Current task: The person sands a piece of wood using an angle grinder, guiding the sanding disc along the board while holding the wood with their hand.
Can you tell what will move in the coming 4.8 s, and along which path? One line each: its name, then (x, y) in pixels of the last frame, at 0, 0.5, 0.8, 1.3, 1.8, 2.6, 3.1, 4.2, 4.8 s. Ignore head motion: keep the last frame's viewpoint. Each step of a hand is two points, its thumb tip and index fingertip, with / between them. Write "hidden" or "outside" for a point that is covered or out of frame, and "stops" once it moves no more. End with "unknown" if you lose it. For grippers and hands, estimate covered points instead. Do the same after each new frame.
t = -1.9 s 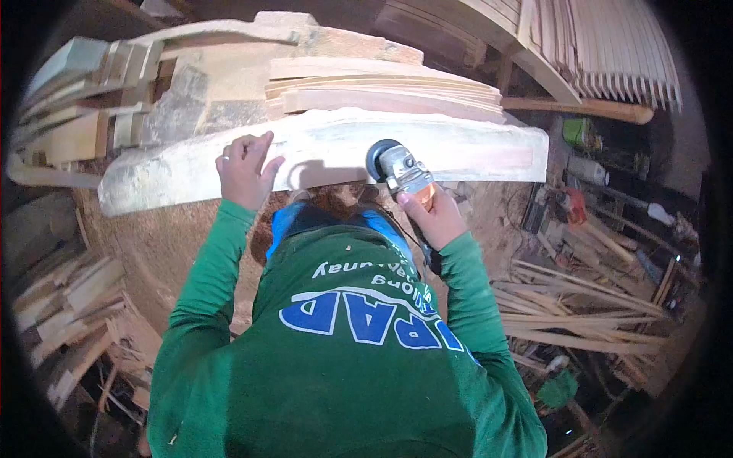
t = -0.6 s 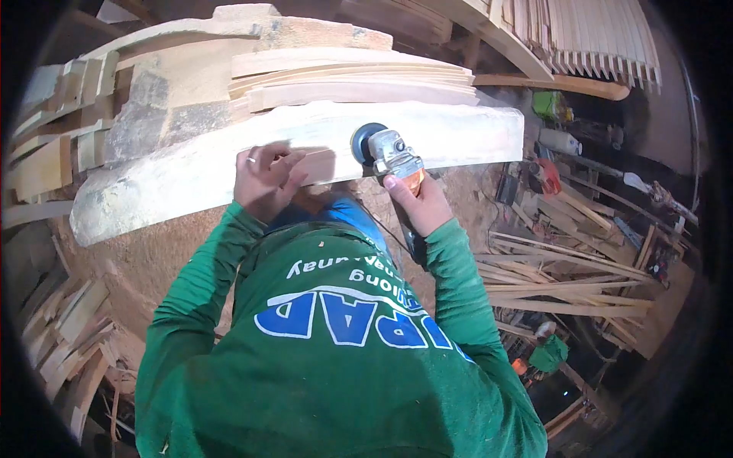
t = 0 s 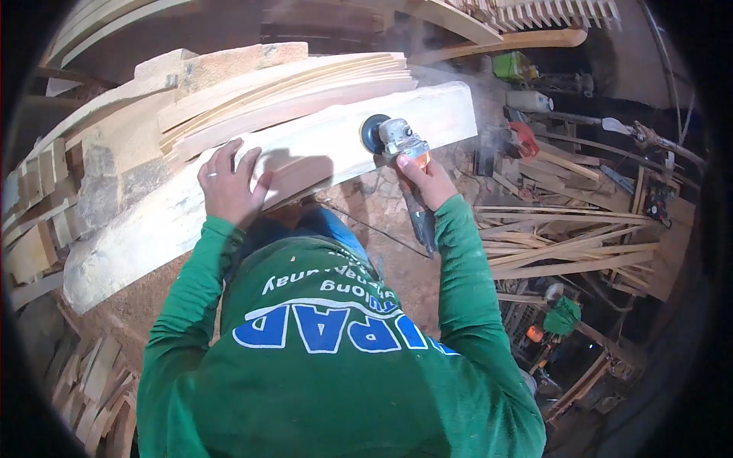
orange and silver angle grinder: (412, 157) (462, 141) (474, 136) (382, 163) (257, 223) (405, 171) (481, 205) (450, 209) (450, 208)
thin pale wooden slat: (338, 149) (346, 140) (349, 140) (312, 156) (247, 187) (326, 160) (419, 11) outside outside
left hand: (267, 174)/(255, 151) (268, 171)/(253, 145) (268, 171)/(253, 146) (205, 177)/(195, 154) (132, 215)/(115, 199) (244, 229)/(243, 193) (384, 94)/(360, 75) (263, 131)/(261, 104) (243, 125)/(240, 87)
right hand: (399, 158)/(397, 168) (457, 134)/(451, 145) (474, 119)/(462, 129) (368, 170)/(373, 170) (237, 246)/(254, 220) (388, 174)/(393, 173) (470, 204)/(473, 195) (432, 216)/(436, 202) (430, 218)/(435, 203)

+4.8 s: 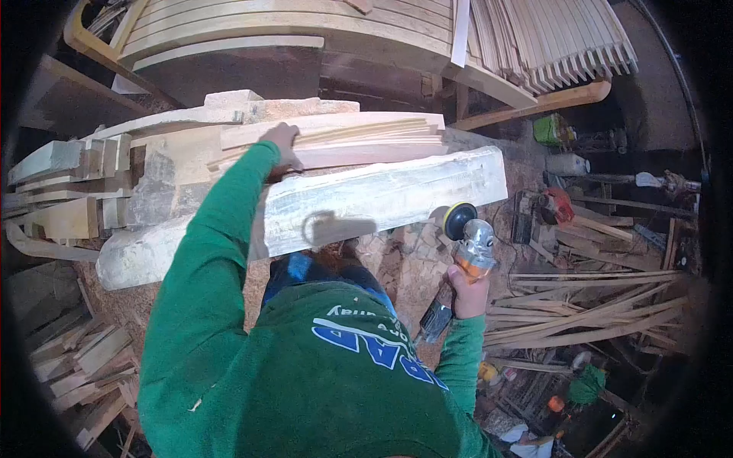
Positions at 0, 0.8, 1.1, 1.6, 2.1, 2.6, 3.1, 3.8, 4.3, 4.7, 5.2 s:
orange and silver angle grinder: (471, 262) (460, 250) (465, 248) (447, 245) (381, 231) (286, 252) (295, 246) (462, 206) (494, 200) (436, 214) (326, 246)
thin pale wooden slat: (349, 155) (318, 148) (329, 146) (371, 203) (334, 211) (292, 217) (311, 218) (369, 209) (371, 201) (358, 203) (315, 212)
left hand: (296, 170)/(297, 135) (265, 159)/(274, 141) (264, 196)/(269, 161) (313, 242)/(312, 211) (255, 250)/(242, 227) (190, 244)/(183, 233) (215, 247)/(212, 239) (301, 213)/(287, 187) (302, 211)/(287, 187) (296, 213)/(281, 189) (192, 218)/(175, 202)
right hand: (451, 270)/(458, 257) (439, 257)/(447, 241) (444, 255)/(456, 239) (432, 254)/(435, 245) (364, 240)/(374, 232) (268, 267)/(286, 250) (275, 261)/(295, 244) (453, 206)/(451, 211) (493, 194)/(483, 201) (424, 214)/(420, 219) (305, 256)/(319, 247)

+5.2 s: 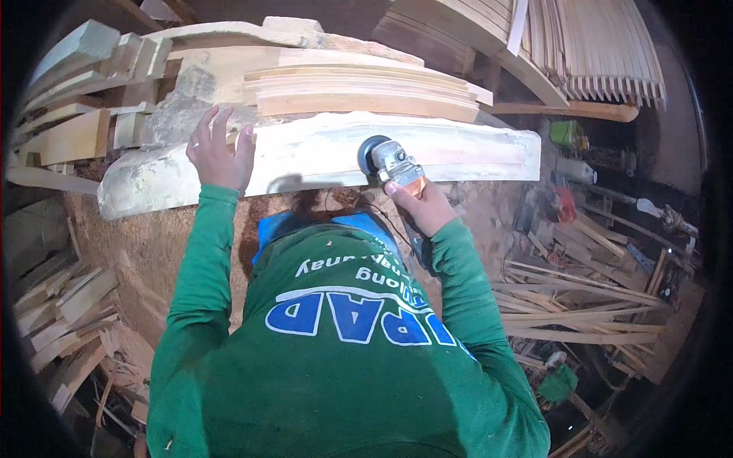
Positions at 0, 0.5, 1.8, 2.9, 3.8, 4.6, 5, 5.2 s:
orange and silver angle grinder: (407, 181) (338, 194) (538, 183) (375, 169) (442, 164) (533, 170) (535, 178) (519, 182)
thin pale wooden slat: (372, 152) (356, 151) (453, 152) (359, 148) (393, 145) (446, 147) stops
left hand: (249, 130)/(230, 110) (255, 149)/(242, 125) (397, 152)/(391, 120) (247, 126)/(228, 107) (338, 145)/(334, 123) (377, 150)/(365, 134) stops
right hand: (388, 187)/(393, 183) (317, 207)/(344, 192) (538, 177)/(526, 183) (354, 182)/(365, 174) (424, 168)/(427, 171) (532, 163)/(520, 174) (538, 170)/(525, 174) (519, 176)/(506, 180)

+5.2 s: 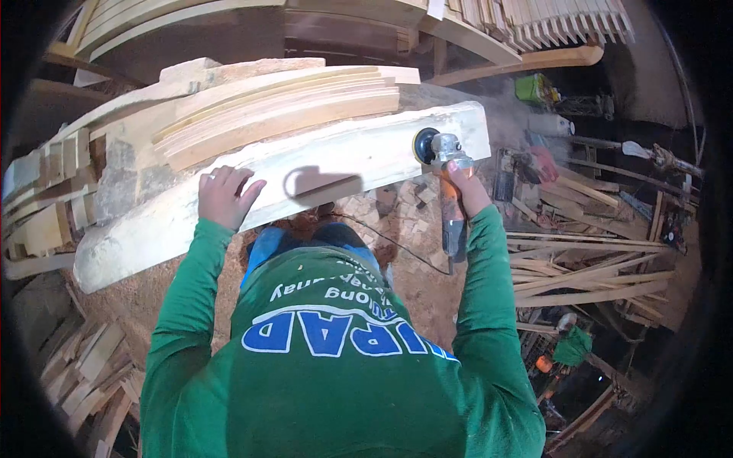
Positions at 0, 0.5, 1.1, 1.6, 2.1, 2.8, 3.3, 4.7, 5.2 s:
orange and silver angle grinder: (454, 171) (352, 196) (223, 241) (339, 205) (429, 180) (472, 163) (357, 190) (364, 176) (454, 155)
thin pale wooden slat: (338, 164) (285, 183) (232, 206) (278, 189) (349, 167) (361, 156) (308, 173) (315, 171) (357, 158)
left hand: (262, 185)/(249, 178) (215, 204)/(209, 202) (157, 233)/(154, 232) (234, 220)/(229, 213) (289, 191)/(288, 181) (303, 183)/(295, 176) (225, 203)/(219, 199) (259, 189)/(250, 170) (265, 181)/(248, 154)
right hand: (449, 164)/(440, 169) (335, 205)/(344, 200) (206, 261)/(231, 234) (318, 218)/(333, 208) (417, 181)/(418, 187) (468, 155)/(456, 162) (334, 199)/(341, 189) (343, 185)/(352, 182) (446, 153)/(440, 159)

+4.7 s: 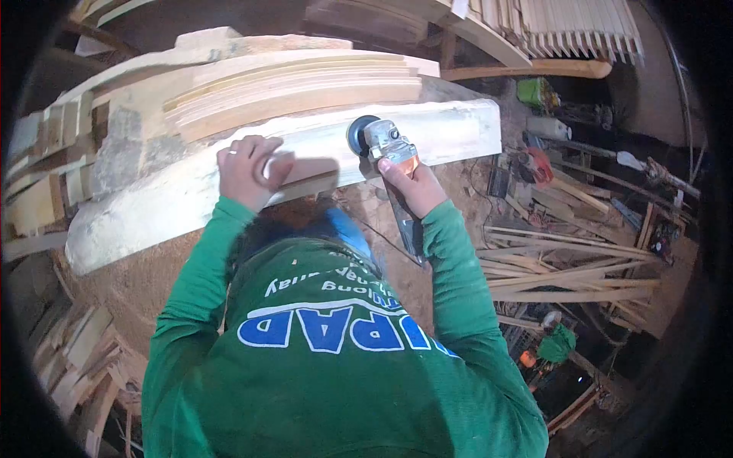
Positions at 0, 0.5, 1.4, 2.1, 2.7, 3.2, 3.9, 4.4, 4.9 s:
orange and silver angle grinder: (397, 159) (475, 149) (427, 172) (287, 200) (256, 213) (381, 172) (476, 159) (502, 156) (437, 165)
thin pale wooden slat: (349, 150) (385, 142) (352, 153) (263, 179) (282, 174) (338, 157) (398, 139) (406, 138) (357, 150)
left hand: (289, 164)/(280, 143) (294, 157)/(278, 127) (290, 205)/(291, 175) (166, 228)/(150, 208) (175, 215)/(164, 196) (272, 184)/(272, 168) (352, 160)/(350, 148) (365, 158)/(366, 145) (277, 196)/(277, 170)
right hand: (379, 166)/(383, 165) (470, 145)/(461, 151) (412, 173)/(408, 169) (262, 216)/(282, 203) (231, 231)/(264, 205) (360, 182)/(368, 175) (471, 155)/(462, 159) (501, 149)/(488, 155) (425, 168)/(421, 165)

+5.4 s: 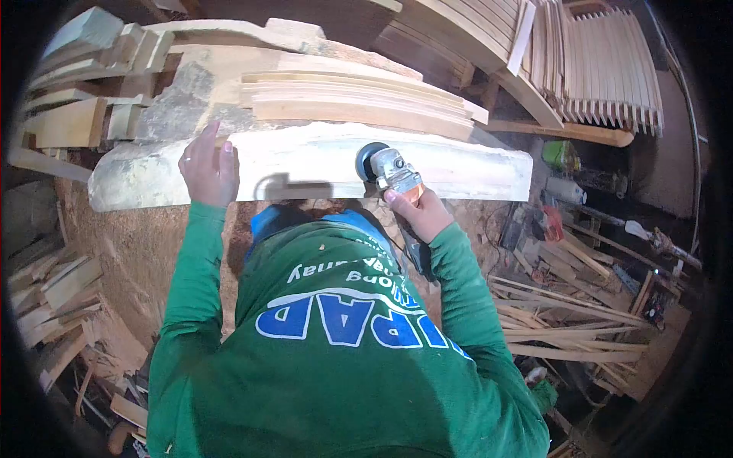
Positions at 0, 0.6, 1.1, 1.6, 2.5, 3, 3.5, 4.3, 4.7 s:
orange and silver angle grinder: (404, 188) (335, 197) (473, 206) (523, 208) (490, 204) (421, 194) (336, 192) (437, 195) (485, 195)
thin pale wooden slat: (361, 168) (376, 165) (413, 171) (441, 170) (416, 175) (372, 173) (330, 167) (383, 173) (421, 175)
left hand: (227, 147)/(217, 123) (258, 144)/(255, 125) (364, 183)/(370, 156) (405, 190)/(412, 159) (362, 194)/(362, 171) (259, 179)/(252, 169) (216, 182)/(212, 172) (305, 178)/(305, 172) (313, 230)/(311, 231)
right hand: (385, 197)/(389, 193) (316, 210)/(342, 200) (463, 207)/(460, 207) (524, 202)/(510, 207) (488, 207)/(480, 207) (407, 202)/(409, 196) (315, 207)/(332, 197) (423, 199)/(424, 201) (480, 196)/(470, 197)

